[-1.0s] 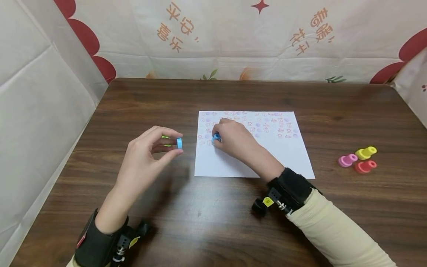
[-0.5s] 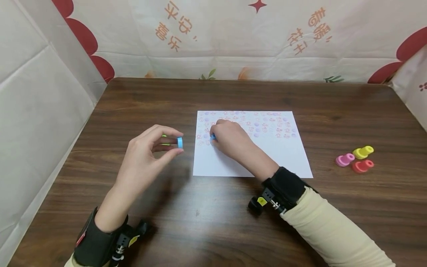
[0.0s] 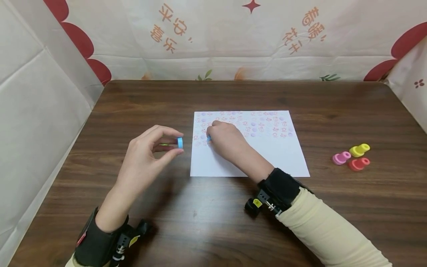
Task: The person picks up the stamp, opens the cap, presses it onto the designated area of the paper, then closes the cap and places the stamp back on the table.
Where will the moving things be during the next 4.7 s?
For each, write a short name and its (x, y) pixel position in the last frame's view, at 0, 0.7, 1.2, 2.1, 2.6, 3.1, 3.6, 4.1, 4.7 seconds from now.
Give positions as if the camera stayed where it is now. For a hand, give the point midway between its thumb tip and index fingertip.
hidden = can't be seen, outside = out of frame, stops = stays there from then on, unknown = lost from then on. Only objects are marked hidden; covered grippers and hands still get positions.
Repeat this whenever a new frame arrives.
blue stamp: (209, 138) (208, 138) (209, 139) (211, 135) (229, 122) (245, 130) (235, 137) (229, 142) (229, 143)
blue stamp cap: (180, 143) (182, 143) (182, 144) (186, 145) (191, 142) (203, 138) (210, 138) (213, 140) (216, 143)
left hand: (189, 145) (191, 145) (191, 145) (195, 146) (200, 144) (212, 140) (219, 140) (222, 141) unknown
right hand: (217, 139) (218, 137) (217, 137) (218, 135) (233, 122) (249, 129) (242, 136) (235, 141) (233, 142)

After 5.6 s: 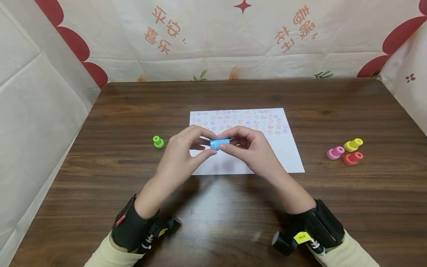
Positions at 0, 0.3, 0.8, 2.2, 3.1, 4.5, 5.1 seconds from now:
blue stamp: (223, 142) (219, 140) (190, 114) (136, 119) (147, 136) stops
blue stamp cap: (213, 145) (210, 141) (184, 121) (140, 125) (150, 140) stops
pink stamp cap: (332, 155) (332, 155) (332, 155) (332, 155) (332, 155) (332, 155) (323, 152)
left hand: (223, 146) (221, 141) (192, 119) (146, 121) (155, 138) (156, 143) (161, 150)
right hand: (226, 142) (229, 140) (243, 127) (311, 98) (329, 98) (340, 143) (330, 150)

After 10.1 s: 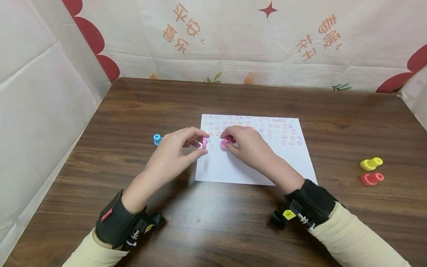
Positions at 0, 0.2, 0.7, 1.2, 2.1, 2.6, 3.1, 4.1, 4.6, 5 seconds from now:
pink stamp: (225, 143) (226, 144) (226, 144) (226, 144) (225, 146) (228, 144) (246, 129) (251, 146) stops
pink stamp cap: (204, 143) (204, 143) (206, 142) (209, 141) (209, 142) (211, 144) (213, 142) (238, 147) stops
left hand: (215, 144) (215, 144) (216, 145) (220, 143) (220, 144) (221, 146) (224, 144) (248, 149) (251, 149) (252, 149)
right hand: (230, 143) (230, 144) (230, 144) (233, 144) (232, 144) (234, 143) (250, 131) (256, 146) stops

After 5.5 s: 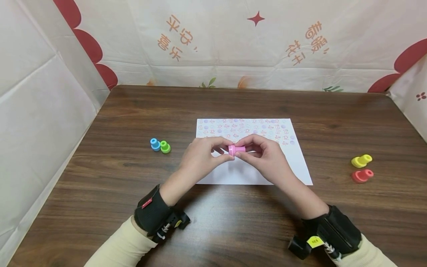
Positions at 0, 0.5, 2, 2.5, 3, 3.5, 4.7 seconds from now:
pink stamp: (240, 150) (237, 150) (184, 119) (157, 117) (142, 120) (136, 133) (143, 147)
pink stamp cap: (231, 150) (229, 150) (184, 125) (160, 122) (145, 125) (140, 137) (145, 151)
left hand: (242, 152) (240, 152) (193, 123) (169, 120) (154, 124) (148, 134) (150, 147)
right hand: (242, 150) (241, 149) (281, 138) (300, 138) (321, 140) (335, 144) (347, 149)

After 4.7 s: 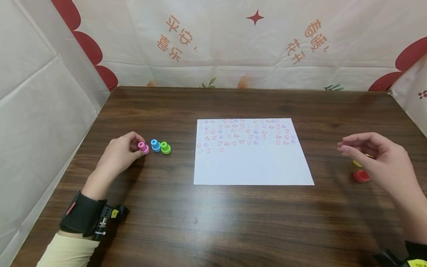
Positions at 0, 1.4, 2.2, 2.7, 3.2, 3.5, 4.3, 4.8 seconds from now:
red stamp: (362, 176) (362, 176) (362, 176) (368, 175) (368, 173) (367, 169) (342, 154) (321, 148)
right hand: (349, 147) (378, 157) (377, 173) (377, 172) (378, 169) (376, 165) (348, 155) (326, 151)

